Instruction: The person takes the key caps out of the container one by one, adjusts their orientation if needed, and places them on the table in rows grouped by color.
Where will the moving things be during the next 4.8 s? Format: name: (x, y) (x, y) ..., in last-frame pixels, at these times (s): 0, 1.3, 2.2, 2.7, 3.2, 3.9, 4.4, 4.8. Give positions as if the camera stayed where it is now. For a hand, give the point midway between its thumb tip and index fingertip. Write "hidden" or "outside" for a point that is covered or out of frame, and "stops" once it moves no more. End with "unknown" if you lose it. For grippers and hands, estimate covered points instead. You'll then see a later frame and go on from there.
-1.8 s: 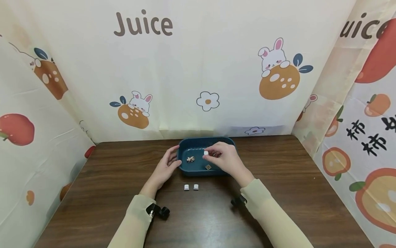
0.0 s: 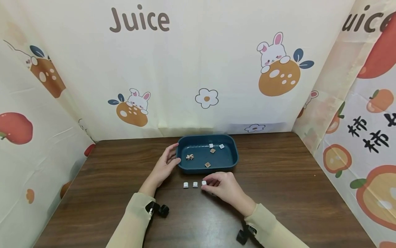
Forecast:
right hand: (203, 186) (203, 186) (204, 186) (204, 186) (205, 185) (211, 169) (210, 145) (209, 144)

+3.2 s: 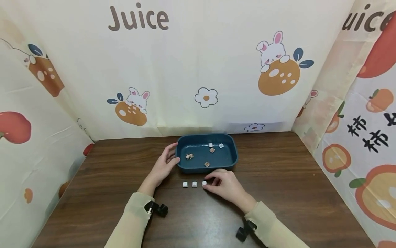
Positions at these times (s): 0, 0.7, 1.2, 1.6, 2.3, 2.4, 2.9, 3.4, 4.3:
right hand: (205, 184) (211, 169) (210, 145) (208, 144) (207, 148) (207, 148) (205, 149) (206, 149) (204, 145)

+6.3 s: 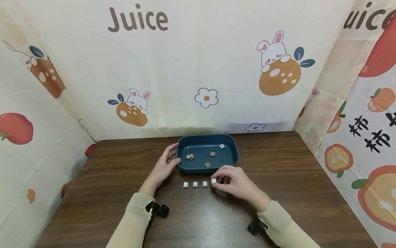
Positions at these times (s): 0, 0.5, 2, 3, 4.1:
white key cap: (222, 146) (222, 146) (222, 146) (222, 146) (213, 148)
right hand: (213, 184) (213, 185) (213, 185) (217, 156) (208, 149)

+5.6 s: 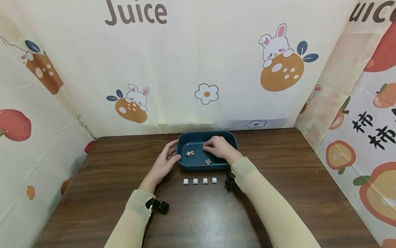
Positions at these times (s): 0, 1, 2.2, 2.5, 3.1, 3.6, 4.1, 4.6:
white key cap: (205, 145) (204, 148) (204, 148) (203, 143) (212, 141) (219, 155) (220, 171) (223, 176)
right hand: (203, 148) (204, 149) (203, 149) (202, 145) (211, 143) (217, 158) (219, 175) (222, 179)

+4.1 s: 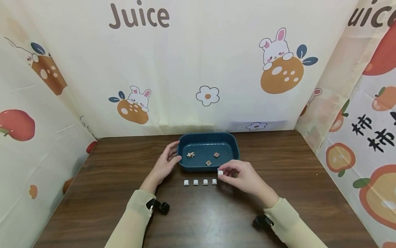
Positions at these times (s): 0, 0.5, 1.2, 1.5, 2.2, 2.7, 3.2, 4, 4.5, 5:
white key cap: (220, 172) (223, 177) (223, 180) (223, 180) (223, 180) (223, 180) (223, 181) (223, 181) (223, 181) hidden
right hand: (219, 176) (222, 180) (223, 182) (223, 183) (223, 183) (224, 183) (228, 179) (216, 160) (196, 145) (188, 152)

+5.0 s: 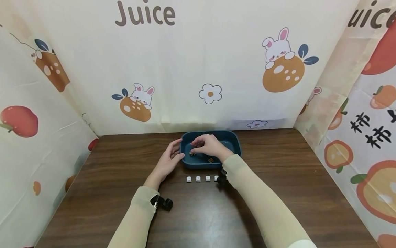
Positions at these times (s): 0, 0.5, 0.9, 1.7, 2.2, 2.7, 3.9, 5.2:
pale pink key cap: (191, 153) (192, 152) (192, 152) (194, 148) (194, 145) (194, 144) (197, 163) (188, 189)
right hand: (191, 149) (190, 153) (190, 154) (193, 149) (193, 147) (192, 146) (194, 166) (186, 192)

